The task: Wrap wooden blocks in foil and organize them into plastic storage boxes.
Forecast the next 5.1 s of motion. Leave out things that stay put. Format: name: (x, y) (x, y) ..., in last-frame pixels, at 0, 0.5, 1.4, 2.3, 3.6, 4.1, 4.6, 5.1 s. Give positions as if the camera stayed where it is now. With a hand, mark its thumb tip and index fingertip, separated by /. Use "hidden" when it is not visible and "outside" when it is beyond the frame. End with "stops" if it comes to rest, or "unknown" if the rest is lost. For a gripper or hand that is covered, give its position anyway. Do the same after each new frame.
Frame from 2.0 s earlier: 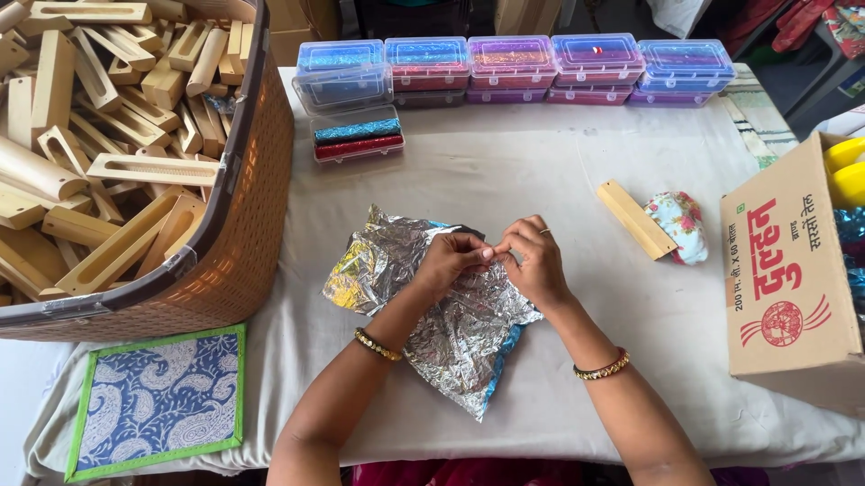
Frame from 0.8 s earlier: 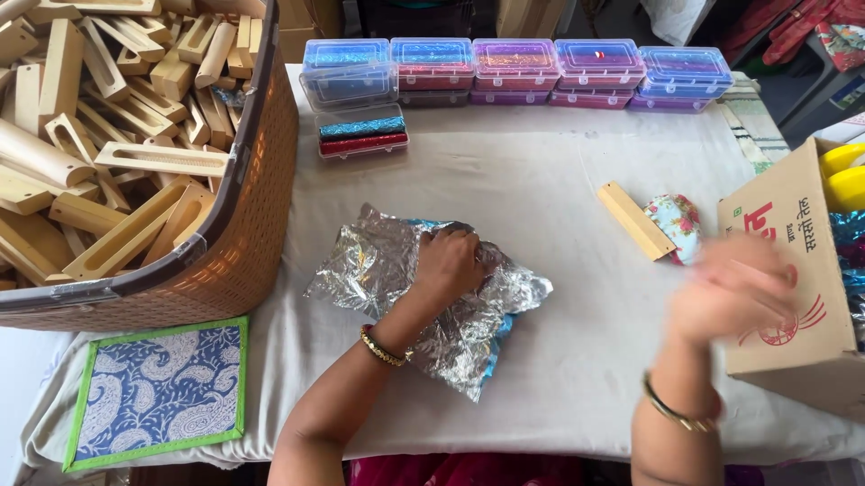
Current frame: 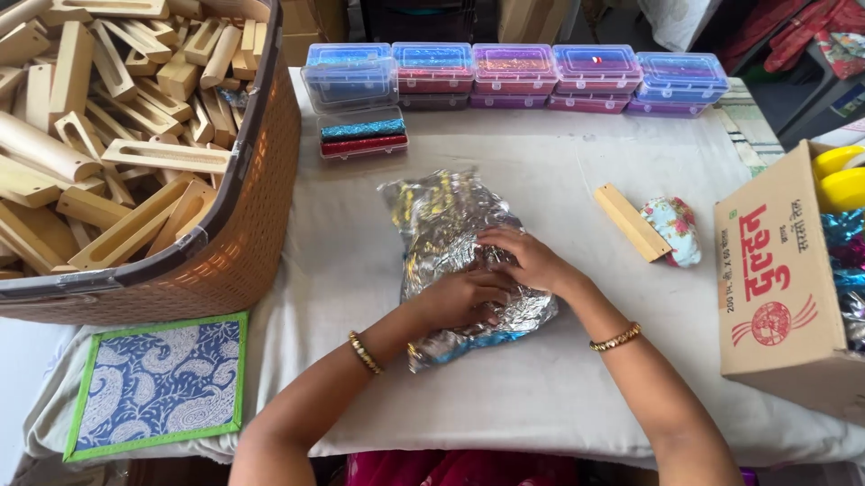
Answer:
blue and silver foil sheet: (466, 267) (460, 262) (452, 283) (441, 295) (459, 292) (461, 299) (466, 286) (455, 287)
left hand: (495, 330)/(506, 304) (433, 294)/(444, 256) (401, 247)/(397, 241) (404, 246)/(400, 242) (403, 260)/(420, 247) (396, 292)/(420, 281) (399, 285)/(412, 278) (406, 266)/(398, 233)
right hand: (493, 264)/(478, 246) (492, 294)/(473, 245) (415, 235)/(405, 235) (417, 237)/(415, 231) (463, 316)/(447, 264) (548, 288)/(515, 286) (547, 298)/(516, 282) (513, 268)/(523, 231)

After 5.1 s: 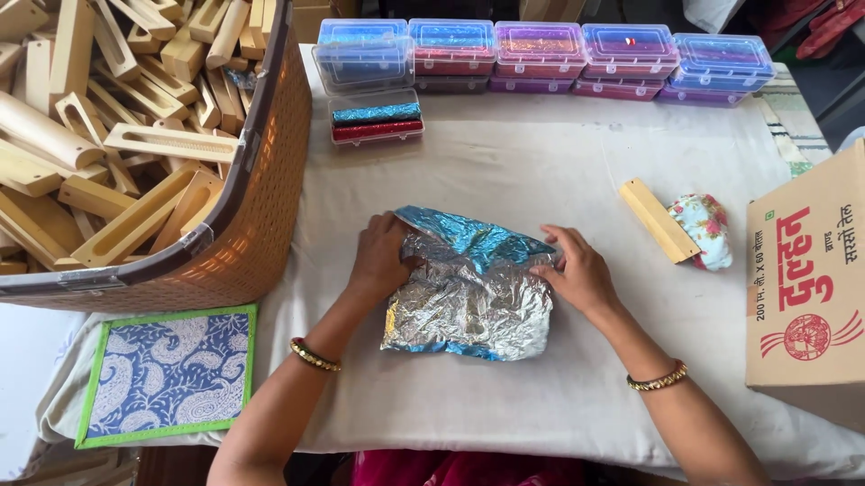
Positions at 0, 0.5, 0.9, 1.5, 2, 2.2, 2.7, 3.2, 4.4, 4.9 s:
blue and silver foil sheet: (470, 286) (471, 291) (473, 293) (471, 320) (480, 322) (483, 313) (469, 316) (487, 241) (492, 237) (495, 244)
left hand: (420, 262)/(413, 228) (422, 236)/(424, 237) (410, 240)/(417, 247) (437, 286)/(437, 260) (473, 328)/(485, 272) (476, 325)/(485, 268) (448, 267)/(455, 238) (479, 244)/(493, 218) (488, 268)/(488, 217) (478, 254)/(490, 220)
right hand: (531, 269)/(544, 231) (554, 257)/(552, 238) (561, 260)/(548, 261) (478, 293)/(469, 259) (474, 352)/(466, 299) (479, 347)/(469, 291) (516, 294)/(513, 266) (524, 220)/(522, 199) (490, 292)/(479, 278) (462, 288)/(472, 280)

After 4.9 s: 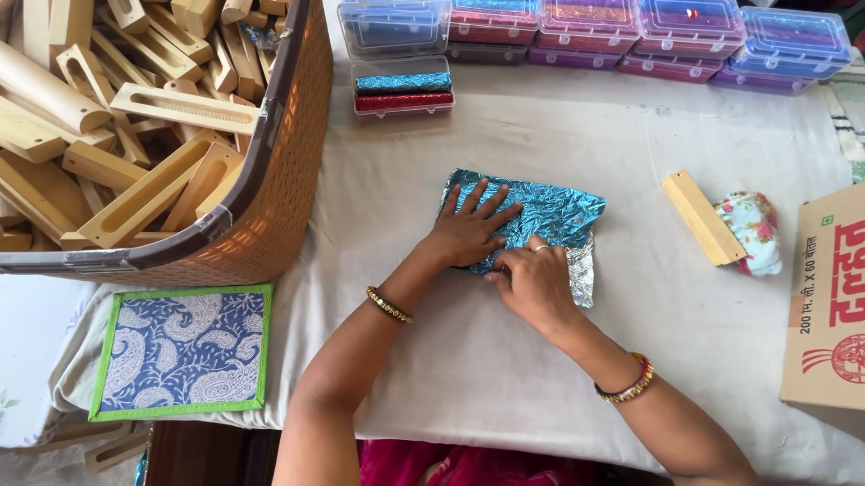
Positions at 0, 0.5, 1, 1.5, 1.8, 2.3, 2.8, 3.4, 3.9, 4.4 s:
left hand: (504, 241)/(520, 205) (506, 239)/(520, 205) (506, 239)/(520, 204) (485, 247)/(499, 204) (437, 281)/(460, 271) (446, 283)/(457, 277) (443, 284)/(444, 278) (464, 269)/(468, 265) (470, 284)/(471, 254) (461, 273)/(462, 255)
right hand: (487, 278)/(498, 269) (496, 282)/(494, 283) (491, 321)/(484, 316) (482, 250)/(497, 193) (478, 265)/(479, 216) (477, 263)/(480, 214) (476, 263)/(478, 215) (481, 263)/(480, 234) (484, 270)/(486, 263) (471, 270)/(471, 260)

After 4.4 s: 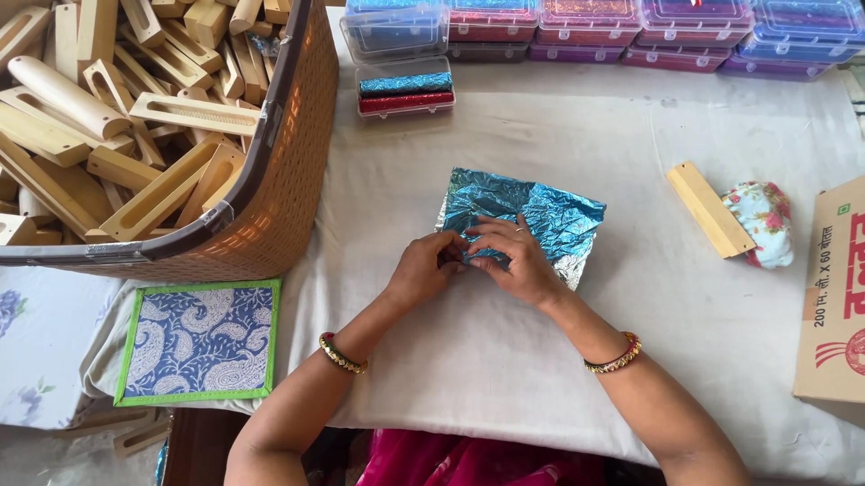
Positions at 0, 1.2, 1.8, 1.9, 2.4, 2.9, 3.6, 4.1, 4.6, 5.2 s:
blue and silver foil sheet: (522, 227) (519, 237) (512, 241) (514, 244) (515, 247) (509, 252) (505, 249) (497, 246) stops
left hand: (462, 268)/(463, 250) (466, 275)/(469, 265) (495, 249)/(507, 215) (492, 266)/(507, 222) (499, 269)/(506, 223) (478, 280)/(491, 238) (496, 256)/(486, 201) (430, 194)/(449, 174) (442, 181)/(446, 177) (440, 189)/(452, 182)
right hand: (471, 265)/(471, 255) (516, 246)/(513, 247) (499, 256)/(501, 238) (490, 263)/(505, 234) (526, 222)/(528, 210) (492, 271)/(496, 218) (530, 251)/(538, 199) stops

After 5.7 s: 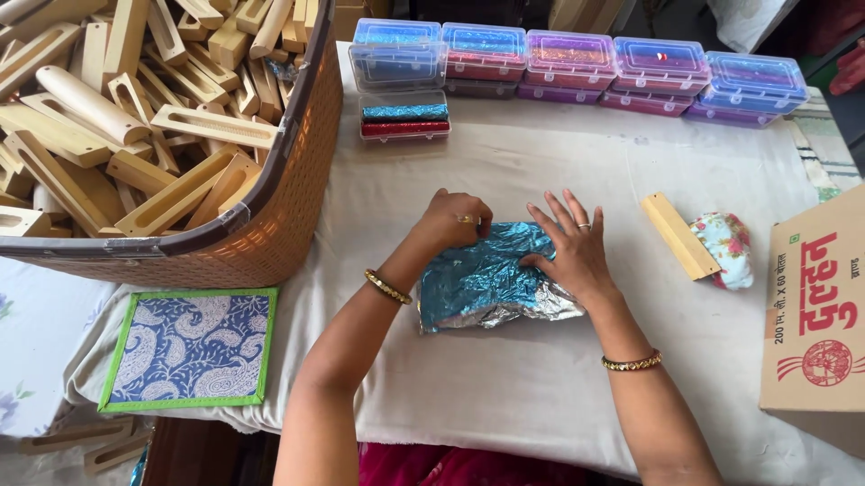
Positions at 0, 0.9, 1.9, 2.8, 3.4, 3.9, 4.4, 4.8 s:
blue and silver foil sheet: (497, 277) (501, 245) (502, 247) (515, 244) (507, 249) (505, 252) (506, 245) (509, 241)
wooden block: (680, 236) (680, 236) (680, 236) (688, 224) (656, 189) (512, 243) (501, 262) (503, 259)
left hand: (473, 232)/(480, 235) (470, 266)/(465, 230) (457, 298)/(480, 226) (521, 260)/(524, 214) (520, 264)/(522, 216) (507, 247)/(520, 216) (466, 213)/(484, 183) (443, 305)/(477, 283)
right hand: (520, 264)/(529, 207) (475, 287)/(475, 239) (475, 307)/(477, 245) (675, 239)/(694, 215) (642, 218)/(667, 183) (515, 271)/(516, 233) (514, 276)/(507, 248) (521, 273)/(506, 246)

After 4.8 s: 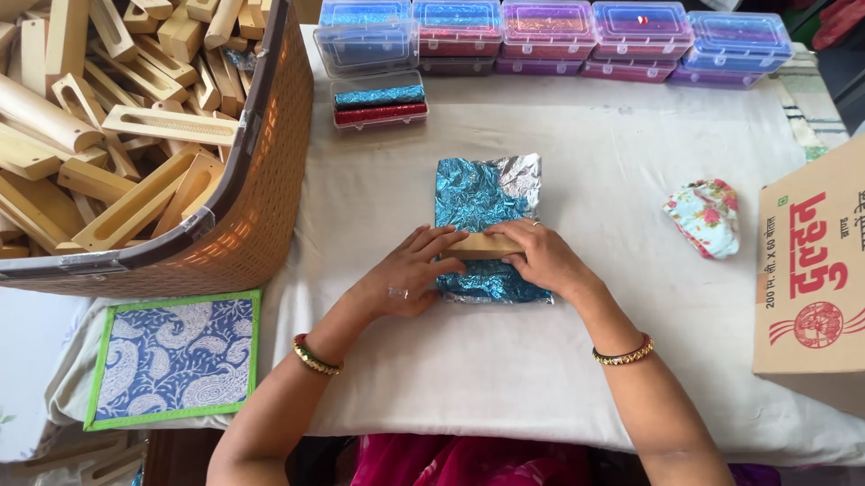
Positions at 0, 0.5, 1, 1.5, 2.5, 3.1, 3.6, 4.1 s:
blue and silver foil sheet: (489, 227) (483, 216) (483, 215) (487, 216) (482, 212) (484, 208) stops
wooden block: (484, 246) (482, 241) (485, 245) (488, 245) (485, 245) (488, 232) stops
left hand: (426, 296)/(459, 271) (444, 250)/(442, 239) (442, 234)/(434, 233) (445, 236)/(442, 227) (452, 244)/(467, 235) (455, 232)/(465, 224) (462, 242)/(465, 220) (460, 224)/(461, 220)
right hand: (503, 258)/(487, 233) (508, 278)/(498, 227) (518, 240)/(528, 235) (522, 237)/(528, 227) (510, 263)/(501, 232) (514, 244)/(510, 219) (510, 238)/(518, 218) (511, 236)/(514, 223)

